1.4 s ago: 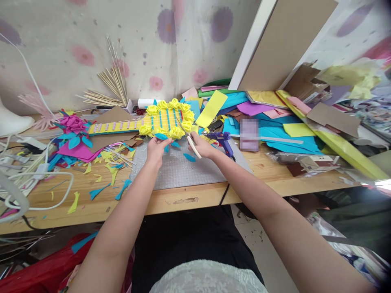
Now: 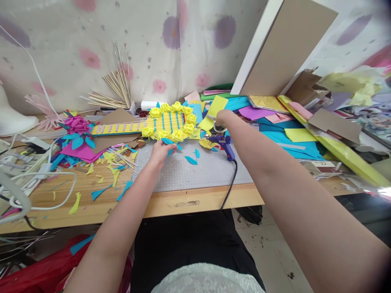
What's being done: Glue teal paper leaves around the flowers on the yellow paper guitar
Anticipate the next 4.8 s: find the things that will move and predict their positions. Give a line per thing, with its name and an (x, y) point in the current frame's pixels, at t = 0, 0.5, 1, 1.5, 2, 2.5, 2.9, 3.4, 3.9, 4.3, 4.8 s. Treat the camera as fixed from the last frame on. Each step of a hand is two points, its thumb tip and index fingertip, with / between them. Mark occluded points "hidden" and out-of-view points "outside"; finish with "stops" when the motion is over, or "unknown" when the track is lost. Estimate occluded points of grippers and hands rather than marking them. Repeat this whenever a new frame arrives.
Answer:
purple hot glue gun: (225, 143) (225, 143) (225, 143) (227, 141) (226, 129) (197, 145) stops
teal paper leaf: (167, 142) (177, 145) (166, 138) (163, 143) (164, 144) (163, 143) (165, 143) stops
left hand: (179, 144)/(172, 143) (187, 149)/(182, 148) (177, 141)/(173, 140) (175, 145)/(170, 145) (170, 141)/(171, 144) (171, 142)/(168, 144) (174, 146)/(168, 143) stops
right hand: (212, 125)/(215, 122) (200, 122)/(202, 120) (225, 157)/(237, 158) (220, 144)/(221, 144) (217, 130)/(219, 137) (189, 148)/(194, 150) (190, 149)/(193, 150) (190, 149)/(194, 151) (190, 149)/(193, 151) (190, 149)/(191, 147) (191, 149)/(192, 148)

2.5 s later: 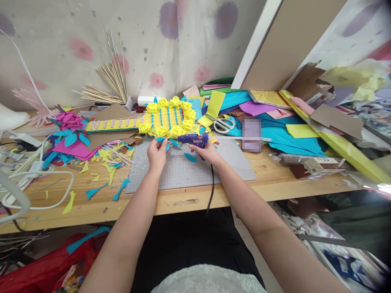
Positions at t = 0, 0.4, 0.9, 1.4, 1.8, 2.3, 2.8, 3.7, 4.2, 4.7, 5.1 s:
purple hot glue gun: (197, 141) (198, 141) (198, 141) (197, 141) (197, 141) (198, 141) (198, 141) (220, 129) (223, 138) stops
teal paper leaf: (161, 140) (162, 140) (164, 142) (164, 142) (165, 142) (165, 142) (165, 142) (164, 141) (164, 141) (168, 143) (171, 145)
left hand: (169, 139)/(167, 140) (172, 142)/(166, 140) (173, 143)/(166, 140) (173, 143)/(166, 140) (173, 144)/(166, 140) (173, 144)/(166, 140) (173, 144)/(166, 140) (171, 141)/(168, 139) (173, 141)/(168, 140) (179, 144)/(169, 140) (182, 145)/(175, 142)
right hand: (188, 145)/(193, 147) (189, 145)/(192, 146) (189, 146)/(193, 148) (189, 146)/(192, 148) (189, 146)/(190, 144) (190, 146)/(191, 144) (190, 146)/(192, 146) (210, 133)/(212, 138) (216, 144)/(221, 144) (226, 156)/(239, 157) (189, 139)/(191, 142)

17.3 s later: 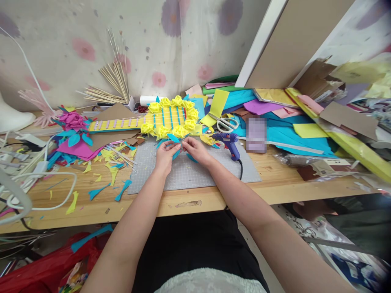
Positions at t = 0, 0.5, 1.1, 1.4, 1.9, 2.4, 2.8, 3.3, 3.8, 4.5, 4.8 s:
right hand: (181, 142)/(185, 148) (183, 139)/(184, 147) (184, 139)/(186, 143) (184, 138)/(186, 143) (185, 137)/(187, 141) stops

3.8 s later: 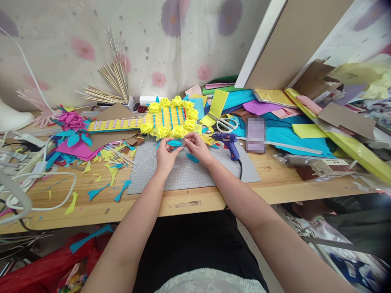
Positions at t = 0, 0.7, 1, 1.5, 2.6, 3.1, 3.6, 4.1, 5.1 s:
purple hot glue gun: (229, 141) (229, 141) (229, 141) (229, 141) (229, 141) (229, 141) (228, 140) (226, 129) (199, 140)
teal paper leaf: (175, 143) (175, 144) (175, 143) (174, 143) (153, 137) (148, 137) (153, 138) (163, 140) (163, 139)
left hand: (183, 147)/(174, 140) (184, 148)/(175, 140) (184, 148)/(175, 140) (183, 147)/(173, 140) (160, 138)/(153, 139) (154, 139)/(148, 140) (160, 139)/(152, 140) (169, 141)/(158, 140) (169, 142)/(161, 141)
right hand: (183, 139)/(186, 138) (182, 141)/(185, 139) (183, 138)/(186, 139) (186, 135)/(186, 138) (193, 134)/(193, 139) (216, 163)/(220, 161) (221, 147)/(226, 147) (218, 134)/(219, 139) (192, 143)/(193, 141)

